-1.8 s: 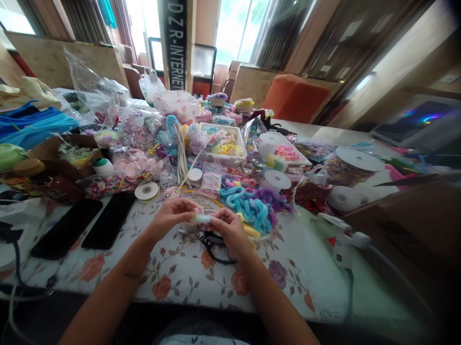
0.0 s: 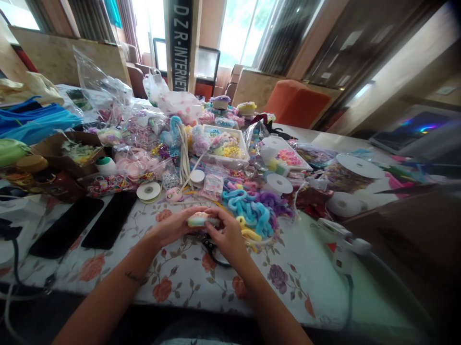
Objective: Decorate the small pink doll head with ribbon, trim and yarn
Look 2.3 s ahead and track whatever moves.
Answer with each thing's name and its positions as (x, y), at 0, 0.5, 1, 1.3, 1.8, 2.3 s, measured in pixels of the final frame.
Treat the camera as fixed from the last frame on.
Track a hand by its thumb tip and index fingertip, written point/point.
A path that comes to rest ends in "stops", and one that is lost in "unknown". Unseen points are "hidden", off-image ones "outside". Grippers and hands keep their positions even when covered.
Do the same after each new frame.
small pink doll head: (198, 218) (203, 219) (201, 217) (196, 206) (200, 219) (196, 214)
short pastel fuzzy yarn piece: (198, 222) (206, 223) (206, 221) (199, 204) (202, 218) hidden
left hand: (198, 209)/(208, 210) (200, 227)/(208, 213) (196, 224)/(205, 211) (192, 207)/(198, 200) (201, 230)/(203, 211) (202, 223)/(203, 208)
right hand: (208, 223)/(203, 214) (214, 224)/(216, 219) (226, 224)/(224, 220) (208, 241)/(204, 233) (219, 220)/(215, 223) (248, 220)/(250, 211)

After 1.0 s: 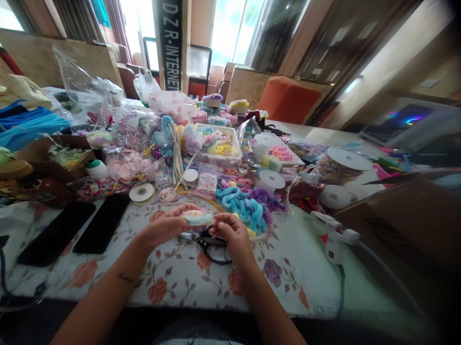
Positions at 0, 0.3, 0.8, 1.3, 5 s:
small pink doll head: (194, 216) (189, 205) (193, 218) (189, 213) (157, 224)
short pastel fuzzy yarn piece: (199, 219) (191, 203) (194, 217) hidden hidden
left hand: (188, 223)/(197, 210) (184, 206)/(191, 199) (194, 229)/(197, 210) (195, 222)/(196, 207) unknown
right hand: (218, 221)/(217, 218) (200, 240)/(196, 232) (211, 218)/(207, 221) (240, 216)/(242, 207) outside

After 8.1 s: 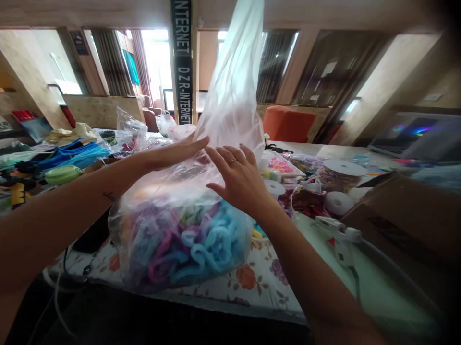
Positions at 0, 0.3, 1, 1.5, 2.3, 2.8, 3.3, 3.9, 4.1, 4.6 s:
clear plastic bag of colorful yarn: (189, 220) (194, 224) (190, 219) (197, 230) (194, 218) stops
left hand: (207, 135)/(208, 127) (187, 211)/(185, 214) (205, 275)/(201, 275) (193, 205)/(183, 212) (158, 147)/(162, 152) (159, 157)/(163, 162) (162, 164)/(161, 166) (166, 155)/(166, 150) (163, 151)/(167, 154) (147, 141)/(156, 138)
right hand: (209, 180)/(207, 147) (231, 207)/(234, 205) (206, 222)/(201, 231) (219, 215)/(212, 206) (83, 341)/(116, 232) (69, 344)/(67, 283) outside/(55, 320) (102, 292)/(88, 258) (95, 306)/(85, 274) (95, 301)/(85, 259)

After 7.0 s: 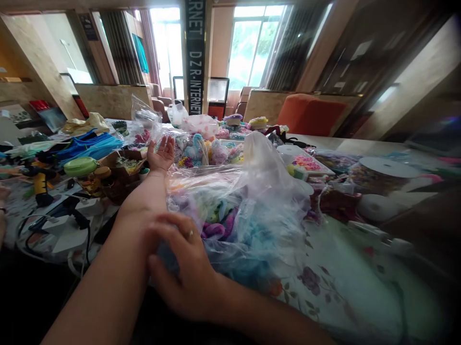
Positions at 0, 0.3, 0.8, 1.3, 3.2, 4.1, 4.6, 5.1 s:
clear plastic bag of colorful yarn: (229, 223) (229, 223) (229, 223) (220, 236) (219, 242) stops
long green-yellow fuzzy yarn strand: hidden hidden hidden hidden (211, 188) (307, 100) (314, 63) (330, 73)
left hand: (154, 137)/(167, 139) (154, 140)/(166, 140) (154, 129)/(166, 129) (236, 229)/(235, 239) (212, 188)/(220, 180) (228, 179)/(219, 189) (246, 145)/(243, 158) (229, 111)/(229, 126)
right hand: (149, 269)/(139, 243) (127, 312)/(119, 288) (160, 323)/(149, 310) (245, 223)/(251, 231) (226, 193)/(225, 195) (387, 36)/(393, 39) unknown

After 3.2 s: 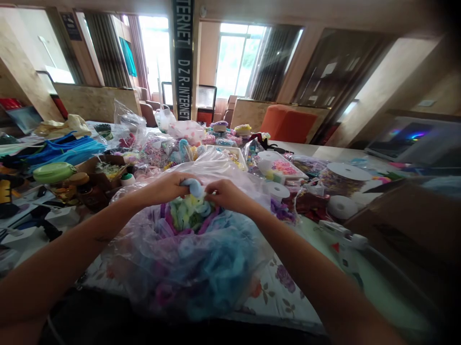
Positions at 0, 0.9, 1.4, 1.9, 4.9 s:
long green-yellow fuzzy yarn strand: (193, 192) (271, 114) (272, 84) (287, 92) (276, 133)
left hand: (193, 192)/(202, 184) (207, 183)/(199, 193) (221, 151)/(220, 164) (206, 120)/(207, 133) (233, 109)/(231, 124)
right hand: (208, 196)/(207, 199) (331, 65)/(332, 69) outside/(418, 14) outside/(401, 25) (281, 84)/(277, 96)

